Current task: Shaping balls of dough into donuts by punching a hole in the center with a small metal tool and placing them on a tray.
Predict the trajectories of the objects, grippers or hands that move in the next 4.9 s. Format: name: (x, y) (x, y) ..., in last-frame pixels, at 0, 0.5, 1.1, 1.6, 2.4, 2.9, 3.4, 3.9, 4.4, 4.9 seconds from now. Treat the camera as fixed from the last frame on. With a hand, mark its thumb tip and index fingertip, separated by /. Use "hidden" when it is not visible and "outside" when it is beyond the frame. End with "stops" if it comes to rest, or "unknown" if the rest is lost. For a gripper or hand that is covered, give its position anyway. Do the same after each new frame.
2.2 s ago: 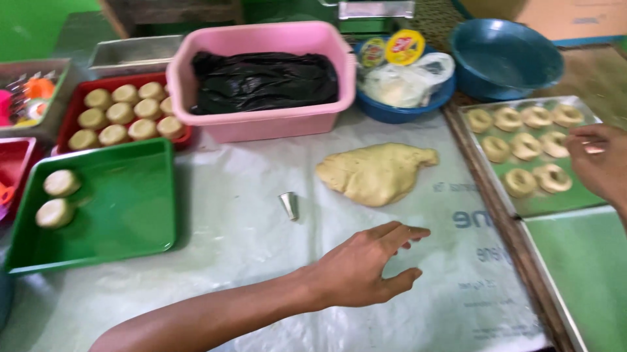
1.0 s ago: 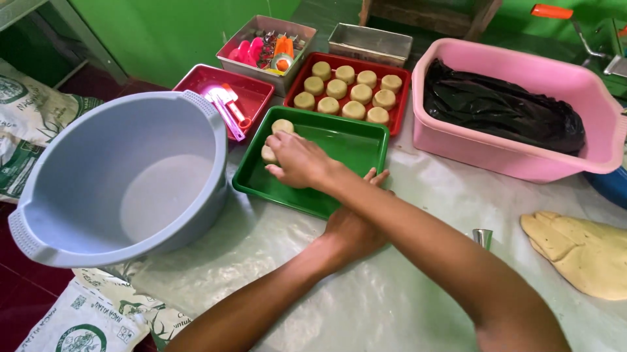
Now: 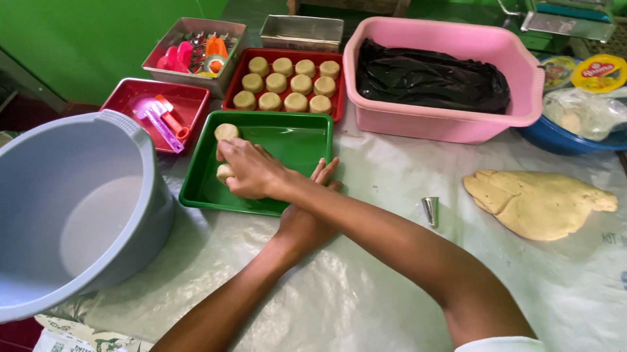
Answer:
round pale dough piece: (226, 174) (401, 199) (425, 189) (419, 183) (426, 200) (422, 201) stops
small metal piping nozzle: (430, 210) (430, 210) (430, 210) (430, 210) (463, 168) (443, 183) (438, 187) (437, 193) (431, 197) (430, 197)
left hand: (349, 202)/(346, 177) (366, 203)/(368, 185) (427, 185)/(422, 181) (436, 203)/(423, 165) (433, 219)/(426, 190) (433, 219)/(423, 187) (436, 219)/(426, 186) (435, 220)/(425, 187) (437, 221)/(421, 190) (436, 221)/(421, 193)
right hand: (230, 181)/(224, 163) (407, 205)/(407, 168) (460, 196)/(454, 184) (435, 214)/(436, 188) (467, 179)/(471, 163) (458, 191)/(448, 168) (450, 194)/(443, 176) (450, 198)/(440, 188) (448, 199)/(429, 196) (448, 199)/(432, 196)

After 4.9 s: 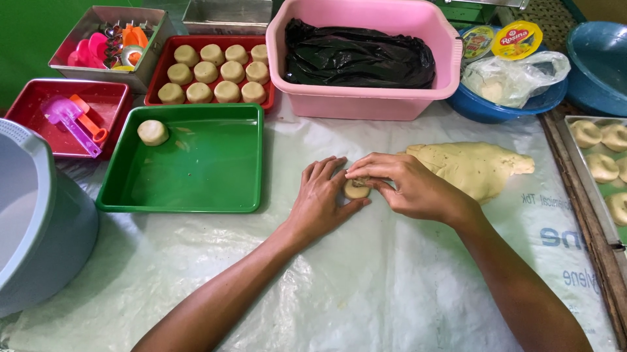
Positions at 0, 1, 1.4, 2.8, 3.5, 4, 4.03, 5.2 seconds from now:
right hand: (365, 182)/(351, 181) (368, 178)/(355, 180) (366, 178)/(356, 176) (358, 185)/(356, 176) (361, 188)/(361, 179) (357, 188)/(367, 175) (356, 188)/(364, 175) (363, 189)/(359, 180)

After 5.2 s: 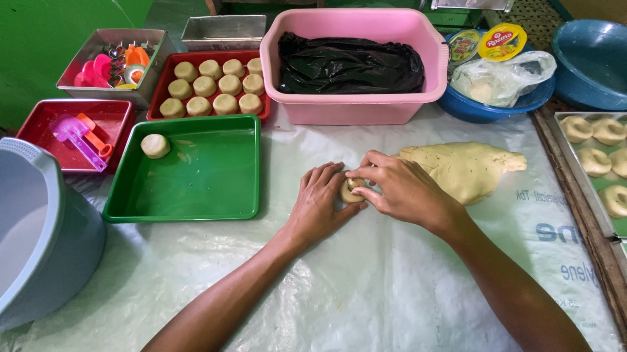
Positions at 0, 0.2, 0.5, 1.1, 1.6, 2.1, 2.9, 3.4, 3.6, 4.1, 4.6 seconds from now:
small metal piping nozzle: (357, 183) (359, 181) (357, 181) (357, 182) (357, 181) (357, 185) (358, 185) (370, 175) (386, 173) (386, 190) (384, 196)
left hand: (363, 208)/(351, 176) (364, 208)/(351, 175) (363, 208)/(352, 174) (363, 207)/(352, 175) (365, 207)/(353, 175) (364, 206)/(352, 176) (364, 209)/(351, 177) (371, 207)/(361, 164) (369, 208)/(367, 172) stops
right hand: (358, 192)/(355, 182) (360, 190)/(360, 180) (354, 188)/(354, 173) (358, 190)/(360, 180) (354, 187)/(366, 180) (357, 198)/(353, 184) (361, 195)/(357, 182) (370, 181)/(374, 175) (387, 179)/(394, 176) (391, 189)/(403, 190) (390, 192)/(401, 196)

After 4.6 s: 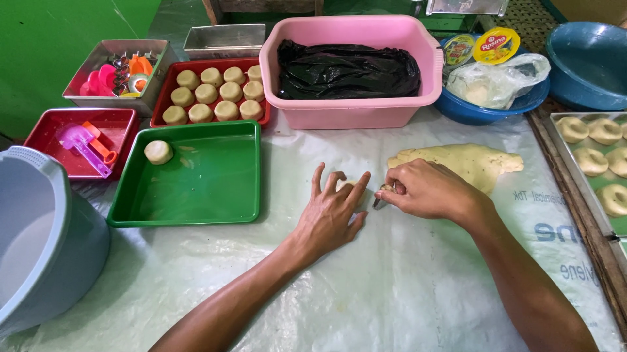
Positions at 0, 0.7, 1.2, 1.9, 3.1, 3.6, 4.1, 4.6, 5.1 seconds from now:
round pale dough piece: (351, 192) (352, 195) (354, 195) (352, 195) (353, 194) (355, 195) (355, 188) (349, 177) (362, 160)
left hand: (360, 212)/(367, 175) (360, 213)/(364, 172) (361, 213)/(361, 180) (360, 215)/(362, 182) (342, 189)/(337, 186) (347, 196)/(343, 190) (352, 188)/(347, 173) (346, 175)/(343, 167) (363, 176)/(350, 155)
right hand: (388, 193)/(399, 196) (384, 197)/(394, 198) (385, 198)/(392, 198) (385, 198)/(392, 196) (365, 190)/(362, 187) (363, 195)/(358, 183) (363, 188)/(354, 179) (358, 189)/(353, 174) (374, 157)/(367, 149)

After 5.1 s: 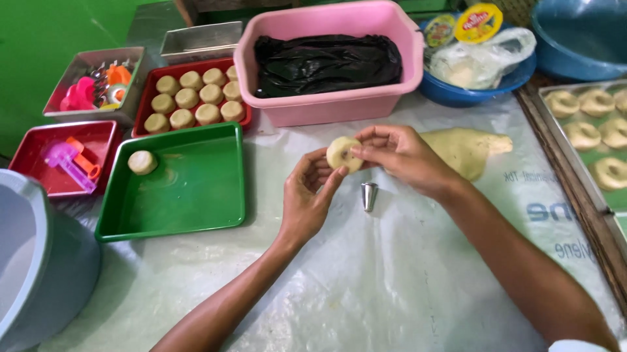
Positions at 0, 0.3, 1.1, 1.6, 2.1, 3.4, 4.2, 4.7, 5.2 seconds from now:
round pale dough piece: (345, 154) (412, 126) outside outside outside hidden hidden hidden hidden
left hand: (347, 170)/(333, 150) (407, 154)/(395, 123) outside outside outside (315, 252)/(320, 241) (267, 215)/(254, 195) (270, 214)/(263, 216) (273, 212)/(270, 214)
right hand: (357, 151)/(350, 142) (421, 121)/(416, 106) outside outside outside (398, 183)/(410, 184) (149, 178)/(157, 173) (129, 178)/(123, 160) (123, 182)/(124, 160)

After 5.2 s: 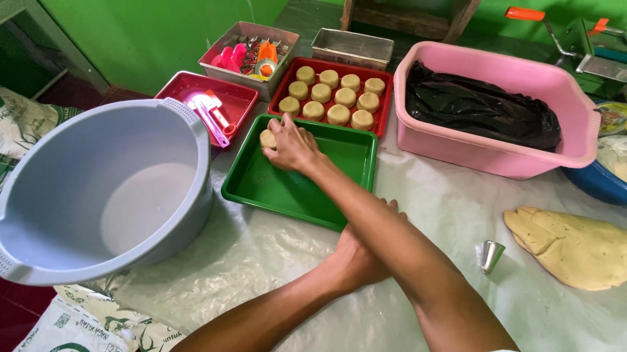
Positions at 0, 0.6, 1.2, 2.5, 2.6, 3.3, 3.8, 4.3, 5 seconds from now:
round pale dough piece: (269, 140) (277, 153) (419, 201) (452, 239) stops
small metal piping nozzle: (491, 255) (491, 255) (491, 255) (491, 255) (491, 255) (490, 259) (506, 236) (479, 229) (472, 230)
left hand: (412, 236)/(404, 237) (410, 247)/(401, 232) (423, 253)/(424, 220) (459, 262)/(461, 222) (456, 263)/(455, 224) (463, 258)/(459, 226) stops
right hand: (267, 150)/(272, 131) (277, 166)/(283, 146) (432, 206)/(429, 181) (480, 240)/(474, 230) (486, 236)/(480, 228) (502, 256)/(511, 257) (523, 250)/(518, 234) (508, 247)/(496, 221) (495, 245)/(486, 222)

